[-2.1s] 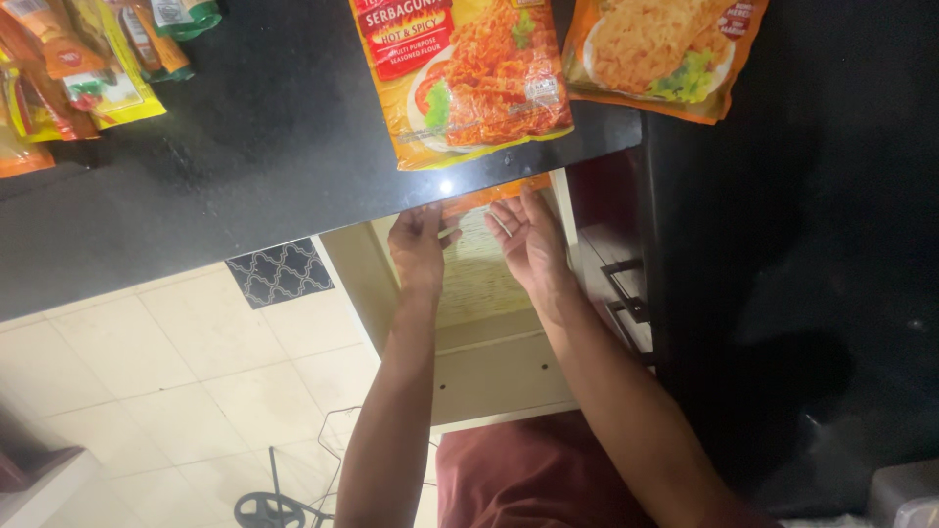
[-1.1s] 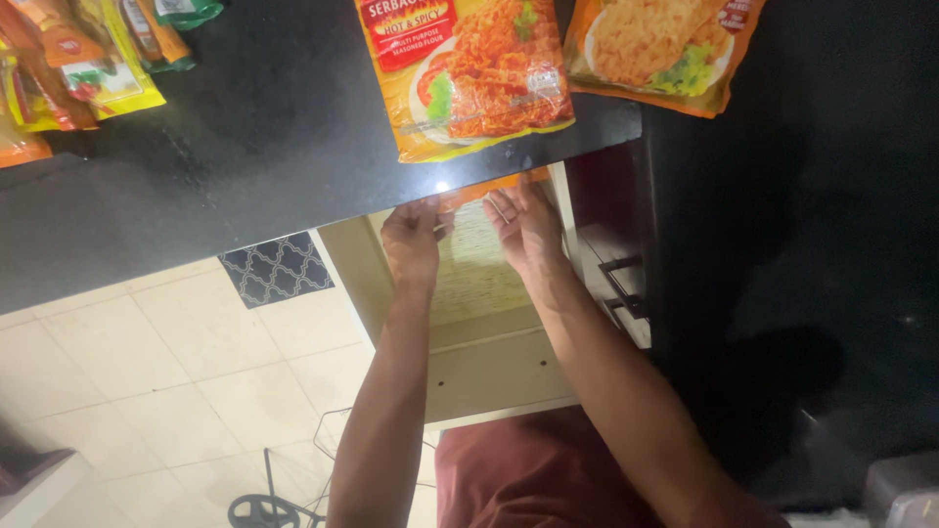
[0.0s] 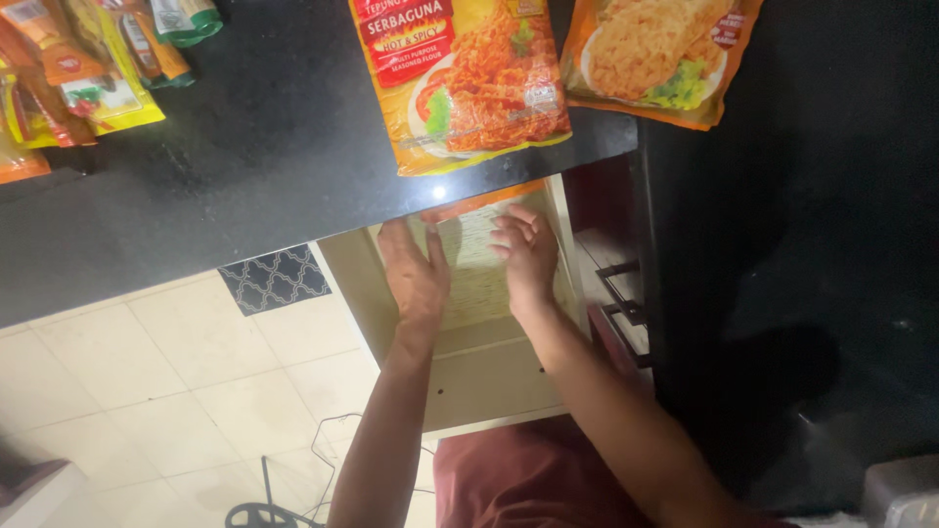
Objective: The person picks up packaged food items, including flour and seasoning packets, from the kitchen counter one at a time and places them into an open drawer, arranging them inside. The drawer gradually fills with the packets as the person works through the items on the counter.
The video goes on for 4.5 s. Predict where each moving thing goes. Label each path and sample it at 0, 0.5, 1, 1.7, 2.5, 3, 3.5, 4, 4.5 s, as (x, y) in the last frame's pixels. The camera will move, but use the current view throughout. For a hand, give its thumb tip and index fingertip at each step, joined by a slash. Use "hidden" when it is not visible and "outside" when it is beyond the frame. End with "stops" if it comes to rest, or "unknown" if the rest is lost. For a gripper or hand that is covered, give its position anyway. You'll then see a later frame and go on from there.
orange seasoning packet with fried food picture: (481, 201) (472, 201) (468, 201) (460, 200) hidden hidden (482, 200) (451, 207) (451, 207)
yellow and red Sasa flour packet: (459, 56) (459, 56) (459, 56) (459, 56) (459, 56) (459, 56) (459, 56) (459, 56) (476, 146)
left hand: (438, 215)/(411, 191) (484, 220)/(457, 177) (473, 186)/(465, 176) (469, 141)/(460, 118) (478, 186)/(465, 162) (472, 189)/(456, 167) (424, 183)/(430, 195) (458, 235)/(470, 227) (429, 256)/(478, 232)
right hand: (501, 198)/(503, 182) (463, 176)/(471, 153) (458, 156)/(456, 137) (435, 108)/(443, 74) (461, 182)/(462, 152) (474, 181)/(488, 130) (483, 232)/(495, 194) (565, 103)/(550, 105) (534, 156)/(521, 114)

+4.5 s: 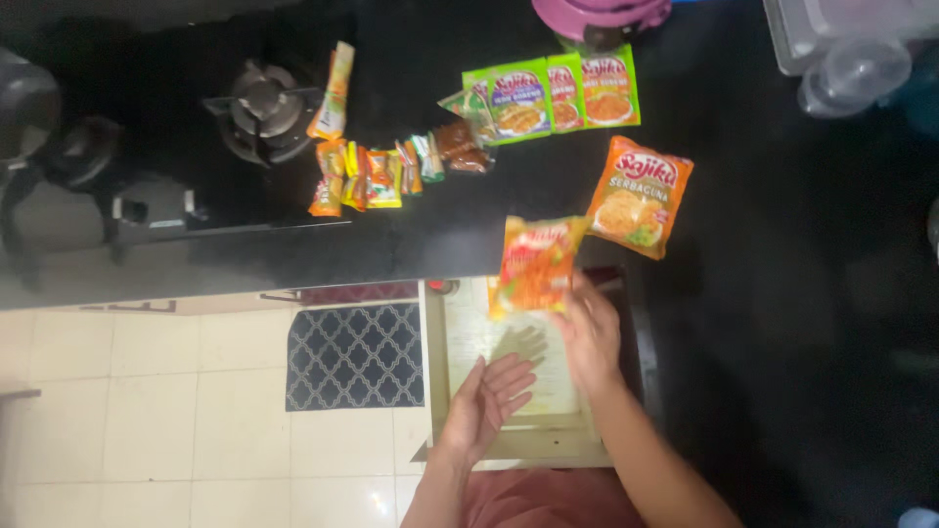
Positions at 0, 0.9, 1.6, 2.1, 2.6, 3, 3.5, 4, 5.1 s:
yellow and red Sasa flour packet: (536, 265) (478, 415) (468, 439) (434, 475) (437, 499) (503, 485) (504, 488) (496, 488) (494, 502)
left hand: (479, 357)/(517, 355) (493, 404)/(491, 380) (477, 419)/(480, 407) (464, 444)/(471, 431) (461, 454)/(471, 439) (517, 436)/(522, 422) (509, 438)/(518, 420) (491, 430)/(493, 410) (501, 432)/(504, 414)
right hand: (567, 294)/(562, 270) (509, 396)/(514, 370) (503, 412)/(508, 400) (471, 453)/(478, 425) (479, 459)/(483, 441) (538, 433)/(539, 422) (540, 438)/(542, 426) (550, 447)/(553, 430) (540, 453)/(548, 445)

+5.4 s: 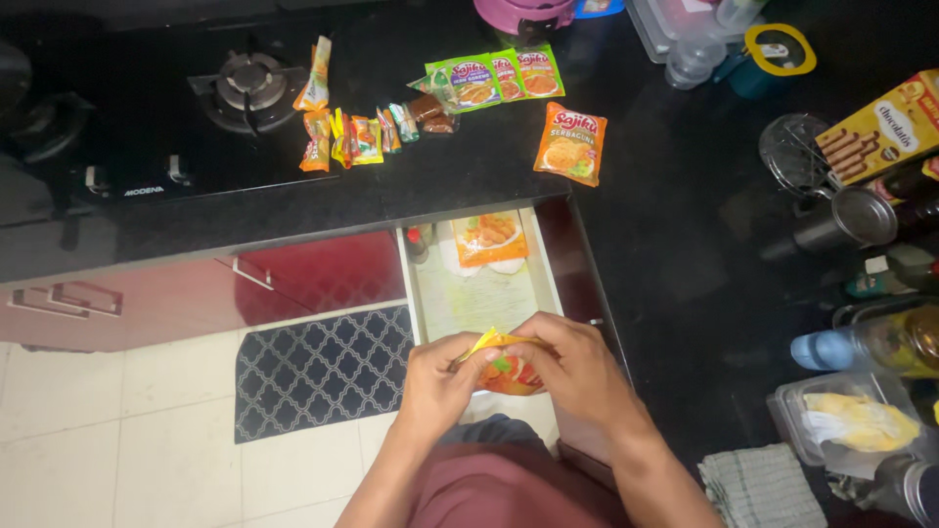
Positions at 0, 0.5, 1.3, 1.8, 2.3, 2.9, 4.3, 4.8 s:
yellow and red Sasa flour packet: (508, 365) (503, 362) (508, 366) (497, 343) (480, 373) (487, 374) (501, 369) (488, 369)
left hand: (494, 351)/(496, 341) (491, 358)/(487, 353) (503, 363)/(489, 363) (462, 344)/(459, 332) (473, 361)/(469, 350) (486, 361)/(481, 350) (486, 356)/(489, 341) (506, 362)/(508, 356)
right hand: (516, 346)/(518, 343) (525, 337)/(525, 329) (515, 347)/(517, 304) (532, 324)/(537, 308) (512, 362)/(515, 353) (491, 368)/(504, 355) (525, 351)/(528, 339) (505, 356)/(506, 347)

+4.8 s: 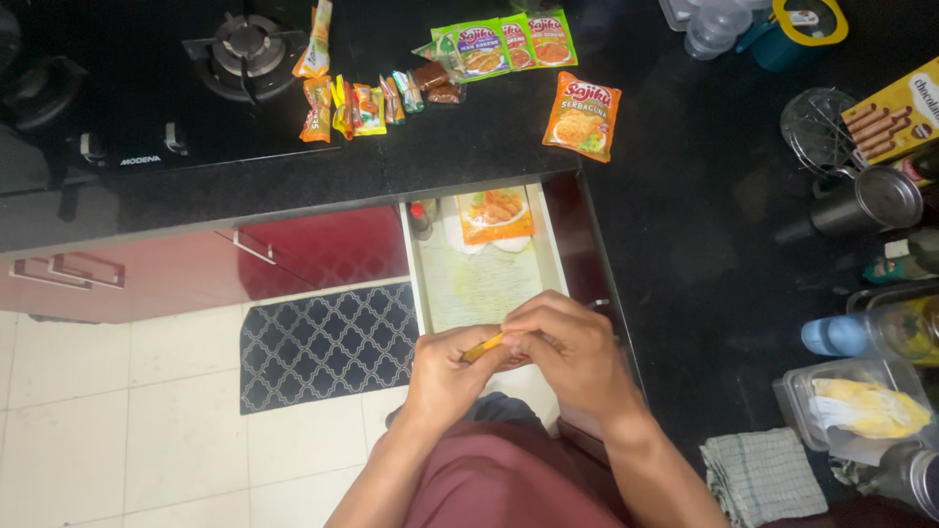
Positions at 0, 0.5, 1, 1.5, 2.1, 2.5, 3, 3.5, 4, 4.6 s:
yellow and red Sasa flour packet: (491, 348) (516, 339) (518, 337) (509, 339) (502, 355) (510, 353) (505, 346) (512, 344) (497, 347) (507, 352)
left hand: (510, 341)/(512, 335) (505, 347)/(510, 335) (492, 346)/(490, 331) (492, 343)/(491, 327) (495, 339)/(492, 327) (498, 340)/(498, 325) (509, 342)/(509, 330) (495, 342)/(499, 334) (493, 335)/(493, 330) (505, 344)/(505, 337)
right hand: (509, 334)/(510, 326) (521, 334)/(518, 324) (544, 322)/(545, 296) (546, 324)/(547, 314) (523, 343)/(524, 338) (525, 342)/(531, 337) (520, 328)/(523, 319) (533, 334)/(535, 316) (520, 343)/(528, 330) (515, 339)/(516, 323)

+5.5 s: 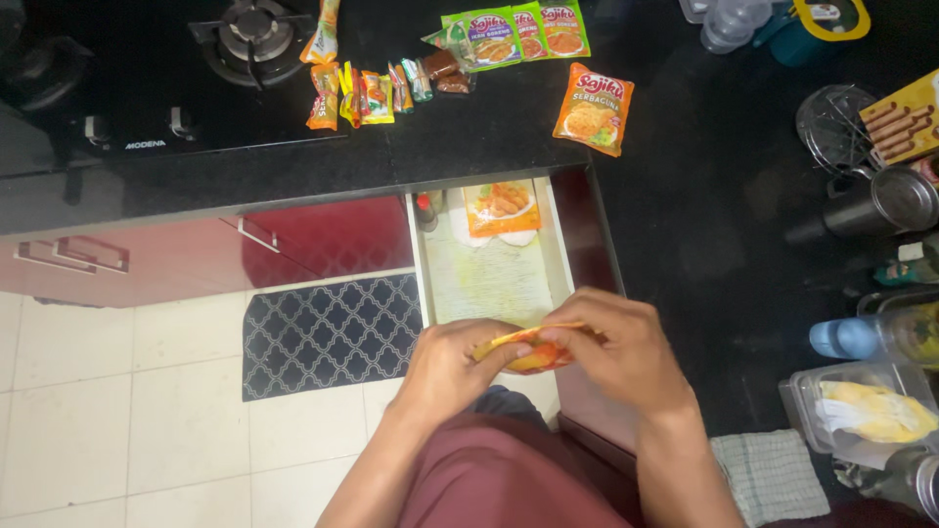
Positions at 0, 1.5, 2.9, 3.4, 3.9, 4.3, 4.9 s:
yellow and red Sasa flour packet: (528, 349) (515, 344) (500, 352) (498, 363) (507, 349) stops
left hand: (521, 349)/(516, 337) (503, 331)/(502, 319) (495, 323)/(501, 325) (493, 318)/(500, 336) (496, 333)/(496, 334) (501, 338)/(499, 337) (502, 339)/(500, 338)
right hand: (553, 330)/(551, 323) (539, 334)/(544, 326) (510, 337)/(519, 335) (501, 338)/(517, 337) (523, 324)/(528, 323) (513, 332)/(525, 329) (532, 312)/(528, 324)

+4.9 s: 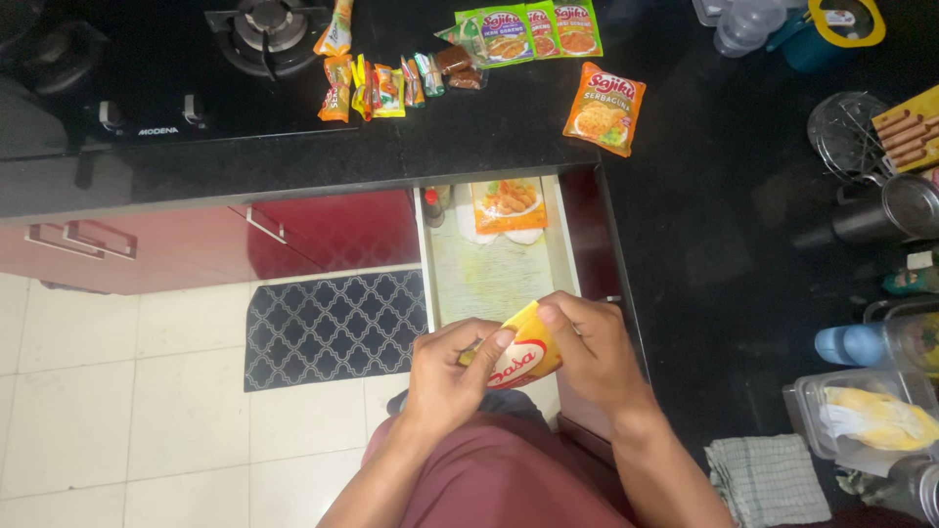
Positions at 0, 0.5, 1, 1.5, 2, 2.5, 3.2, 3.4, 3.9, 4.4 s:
yellow and red Sasa flour packet: (516, 349) (517, 339) (513, 341) (518, 328) (514, 350) (521, 351) (499, 329) (475, 324) (557, 329) (552, 291)
left hand: (506, 335)/(504, 334) (508, 339)/(503, 325) (499, 332)/(499, 330) (489, 324)/(492, 315) (505, 336)/(503, 325) (510, 339)/(515, 331) (475, 303)/(482, 310) (451, 293)/(460, 291) (542, 301)/(526, 301) (515, 283)/(502, 291)
right hand: (538, 309)/(533, 321) (533, 313)/(545, 316) (516, 334)/(519, 321) (531, 314)/(536, 306) (520, 343)/(528, 332) (539, 332)/(538, 322) (546, 292)/(559, 240) (477, 328)/(485, 284) (577, 303)/(585, 293) (568, 264)/(570, 254)

